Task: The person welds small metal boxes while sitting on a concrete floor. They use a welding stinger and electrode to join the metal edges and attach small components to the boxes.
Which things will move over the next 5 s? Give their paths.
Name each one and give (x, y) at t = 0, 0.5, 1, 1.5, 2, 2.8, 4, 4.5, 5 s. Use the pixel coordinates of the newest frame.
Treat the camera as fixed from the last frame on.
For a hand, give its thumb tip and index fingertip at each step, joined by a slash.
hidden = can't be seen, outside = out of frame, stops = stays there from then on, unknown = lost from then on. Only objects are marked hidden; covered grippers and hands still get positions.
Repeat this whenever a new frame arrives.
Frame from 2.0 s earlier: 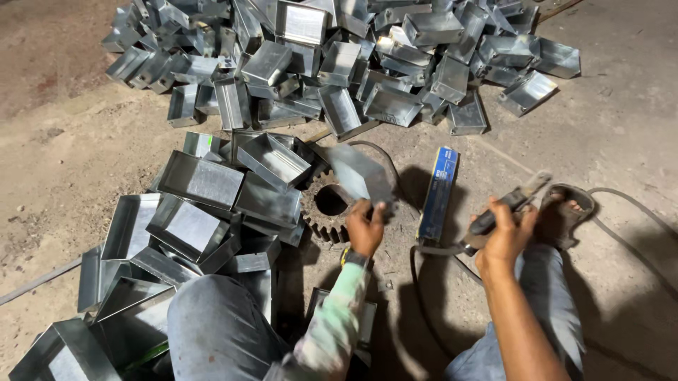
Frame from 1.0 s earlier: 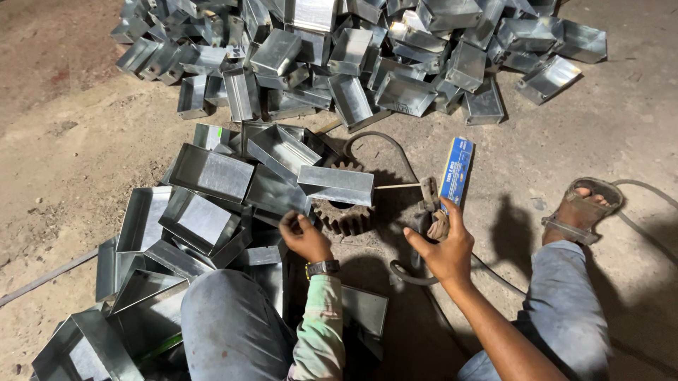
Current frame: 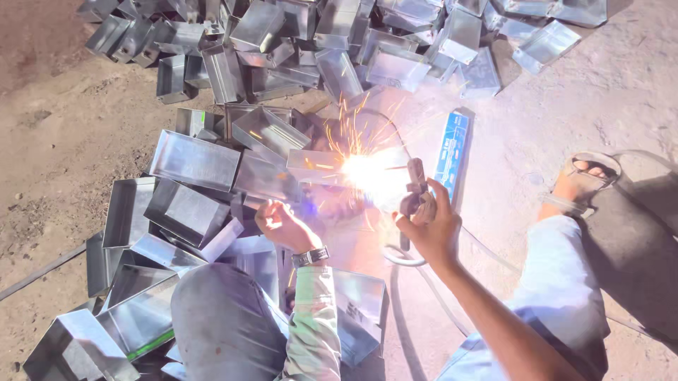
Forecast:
welding stinger with electrode: (414, 197) (413, 196) (434, 197) (417, 210) (410, 212) (406, 214) (422, 204) (430, 203) (422, 202)
small open metal box: (323, 168) (323, 168) (326, 166) (337, 175) (340, 176) (336, 183) (336, 193) (338, 167) (336, 166)
left hand: (278, 203)/(271, 202) (287, 200)/(278, 199) (316, 154)/(311, 149) (342, 162)/(344, 159) (305, 153)/(302, 152) (278, 158)/(280, 162) (347, 207)/(347, 200) (329, 157)/(327, 154) (285, 183)/(280, 188)
right hand: (397, 214)/(428, 180) (397, 214)/(425, 180) (411, 205)/(447, 191) (395, 223)/(430, 201) (385, 225)/(418, 208) (384, 228)/(415, 210) (401, 213)/(433, 196) (408, 212)/(429, 200) (403, 213)/(422, 205)

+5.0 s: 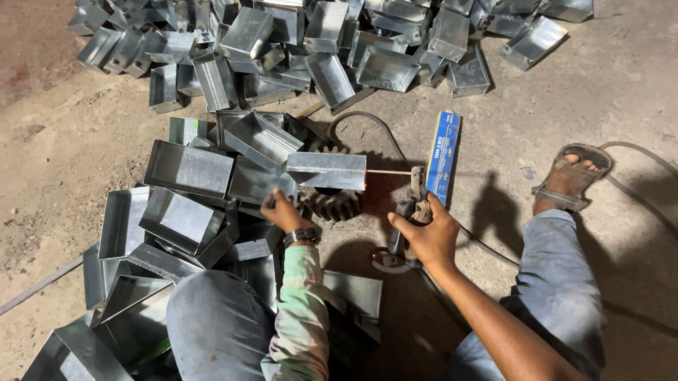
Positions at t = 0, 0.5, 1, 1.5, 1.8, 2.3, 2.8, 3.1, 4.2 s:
welding stinger with electrode: (411, 203) (409, 201) (409, 202) (418, 197) (427, 209) (419, 214) (405, 213) (400, 213) (420, 199)
small open metal box: (327, 170) (327, 170) (327, 170) (327, 170) (342, 173) (334, 188) (330, 180) stops
left hand: (277, 190)/(272, 195) (268, 199)/(260, 202) (272, 200)/(262, 202) (292, 183)/(286, 185) (320, 156)/(320, 154) (349, 177)/(350, 169) (293, 153)/(285, 150) (272, 155)/(266, 153) (315, 147)/(307, 139)
right hand: (393, 215)/(412, 205) (389, 214)/(410, 202) (393, 216)/(407, 198) (397, 207)/(419, 191) (407, 212)/(435, 194) (397, 224)/(438, 205) (383, 227)/(421, 204) (378, 228)/(412, 206) (395, 209)/(429, 190)

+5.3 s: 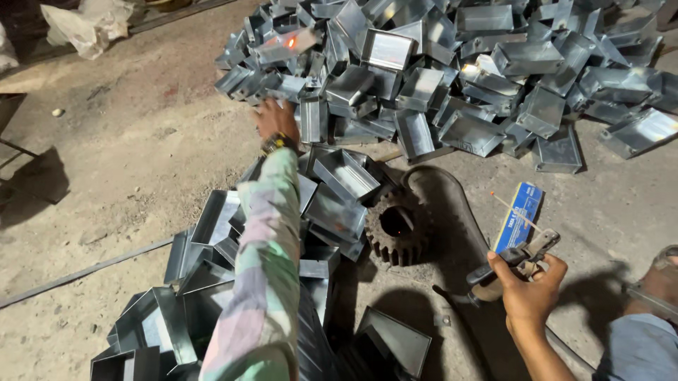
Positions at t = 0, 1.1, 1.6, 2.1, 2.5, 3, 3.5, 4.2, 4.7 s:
welding stinger with electrode: (516, 261) (505, 261) (468, 255) (451, 252) (451, 252) (453, 253) (451, 254) (465, 250) (463, 255)
small open metal box: (288, 45) (275, 74) stops
small open metal box: (346, 175) (389, 188) (387, 198) (384, 189) (384, 189) (384, 189) (384, 189) (386, 193) (394, 214)
left hand: (288, 119)/(281, 100) (416, 216)/(412, 216) (407, 231)/(403, 217) (327, 219)/(317, 210) (316, 214)/(310, 212) (318, 217)/(311, 215) (327, 216)/(321, 213) (381, 181)/(378, 173) (401, 202)/(399, 200)
right hand: (494, 257)/(538, 254) (481, 256)/(524, 251) (445, 261)/(483, 245) (429, 264)/(467, 243) (430, 266)/(464, 244) (429, 266)/(460, 242) (427, 265)/(460, 249) (441, 255)/(485, 238) (438, 262)/(482, 249)

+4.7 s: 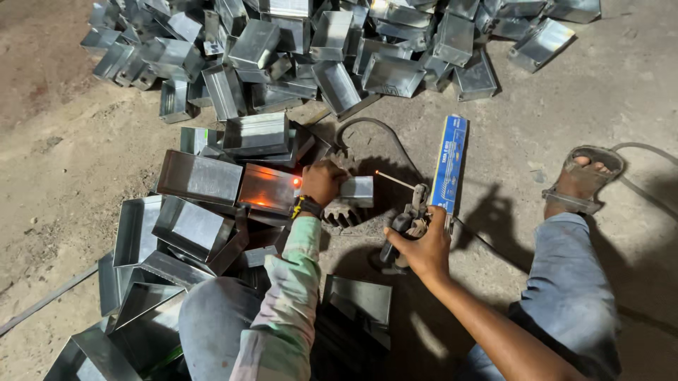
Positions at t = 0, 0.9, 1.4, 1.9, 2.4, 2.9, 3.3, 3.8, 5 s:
welding stinger with electrode: (409, 218) (404, 222) (405, 220) (416, 211) (409, 213) (401, 215) (391, 213) (394, 214) (401, 214)
small open metal box: (339, 190) (330, 191) (330, 191) (333, 195) (328, 203) (328, 177) (321, 177) (321, 177) (338, 188)
left hand: (344, 177)/(342, 175) (293, 152)/(291, 148) (319, 164)/(313, 152) (341, 220)/(342, 210) (320, 178)/(321, 178) (304, 180)/(302, 186) (275, 206)/(268, 207) (278, 208)/(268, 210) (336, 174)/(332, 171)
right hand: (387, 230)/(426, 208) (382, 236)/(414, 215) (386, 235)/(414, 214) (395, 220)/(431, 197) (389, 226)/(421, 202) (382, 228)/(415, 201) (373, 227)/(405, 200) (375, 229)/(405, 205) (381, 225)/(413, 201)

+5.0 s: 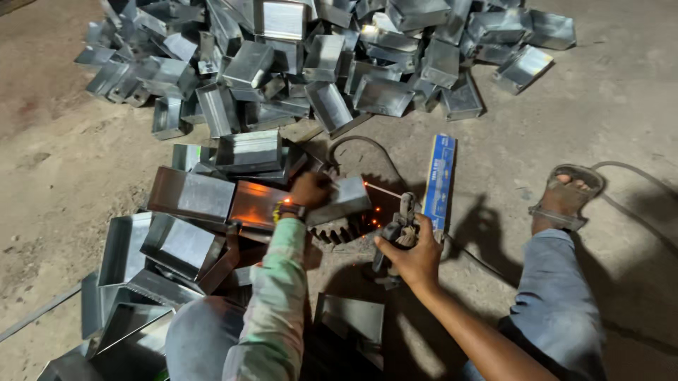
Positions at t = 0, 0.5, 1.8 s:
left hand: (333, 187)/(329, 183) (331, 191)/(327, 179) (297, 171)/(294, 171)

